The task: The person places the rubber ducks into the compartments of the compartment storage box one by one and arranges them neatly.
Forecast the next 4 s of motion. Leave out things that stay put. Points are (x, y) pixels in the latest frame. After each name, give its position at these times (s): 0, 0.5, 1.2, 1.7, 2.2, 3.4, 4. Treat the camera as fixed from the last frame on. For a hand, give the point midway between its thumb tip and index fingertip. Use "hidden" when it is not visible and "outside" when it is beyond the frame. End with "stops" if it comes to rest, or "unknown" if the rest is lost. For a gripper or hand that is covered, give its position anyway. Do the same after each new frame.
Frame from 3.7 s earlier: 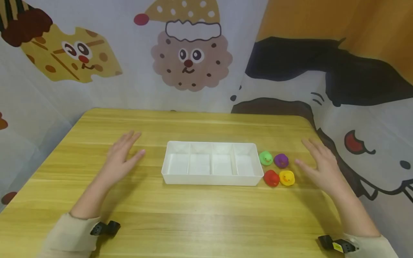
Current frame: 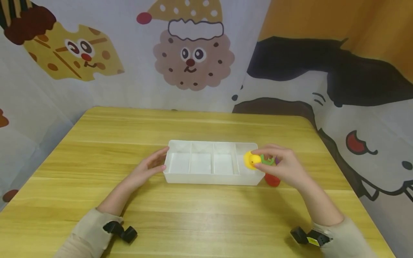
yellow rubber duck: (252, 161) (227, 160) (202, 157) (190, 156) (182, 155) (180, 162) (180, 163)
right hand: (255, 161) (229, 160) (202, 157) (188, 156) (181, 154) (177, 160) (177, 162)

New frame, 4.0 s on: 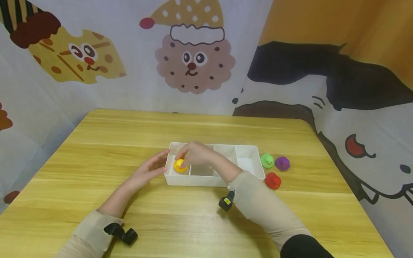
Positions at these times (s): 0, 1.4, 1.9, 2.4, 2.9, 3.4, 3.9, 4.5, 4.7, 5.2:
right hand: (178, 165) (188, 157) (208, 160) (237, 164) (260, 167) (279, 172) (281, 178) (277, 182) (277, 182) (282, 177)

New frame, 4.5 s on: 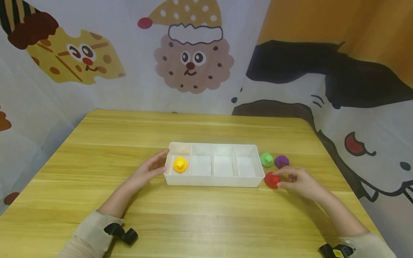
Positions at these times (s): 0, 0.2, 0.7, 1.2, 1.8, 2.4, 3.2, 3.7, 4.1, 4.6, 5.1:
red rubber duck: (272, 180) (272, 180) (277, 175) (279, 170) (267, 159) (243, 156) (215, 156) (205, 158) (203, 160) (202, 163) (202, 164)
right hand: (277, 181) (277, 181) (281, 176) (284, 170) (272, 160) (248, 156) (217, 156) (205, 158) (202, 159) (202, 161) (201, 163)

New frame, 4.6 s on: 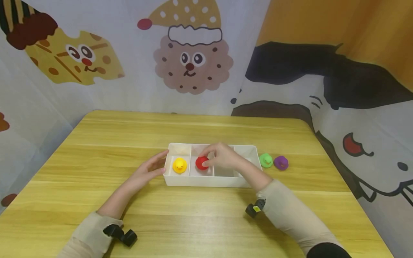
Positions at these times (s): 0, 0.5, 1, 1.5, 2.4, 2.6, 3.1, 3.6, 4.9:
right hand: (201, 162) (200, 164) (200, 164) (205, 158) (236, 156) (246, 155) (266, 157) (280, 158) (285, 161)

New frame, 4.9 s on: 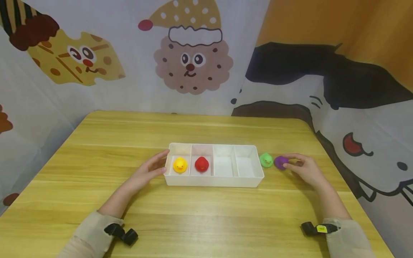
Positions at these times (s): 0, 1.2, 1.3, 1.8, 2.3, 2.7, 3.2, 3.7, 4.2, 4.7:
purple rubber duck: (281, 163) (283, 156) (282, 157) (272, 156) (256, 157) (247, 155) (236, 156) (228, 159) (227, 161) (224, 164)
right hand: (285, 161) (287, 155) (287, 155) (277, 154) (261, 156) (250, 155) (239, 156) (231, 159) (228, 160) (224, 163)

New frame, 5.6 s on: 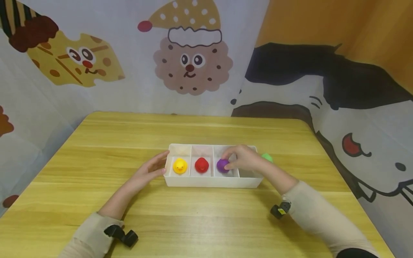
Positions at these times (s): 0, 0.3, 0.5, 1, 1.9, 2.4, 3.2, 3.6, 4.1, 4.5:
right hand: (224, 165) (227, 162) (232, 159) (248, 155) (271, 154) (270, 156) (268, 158) (270, 156) (272, 153) (271, 152)

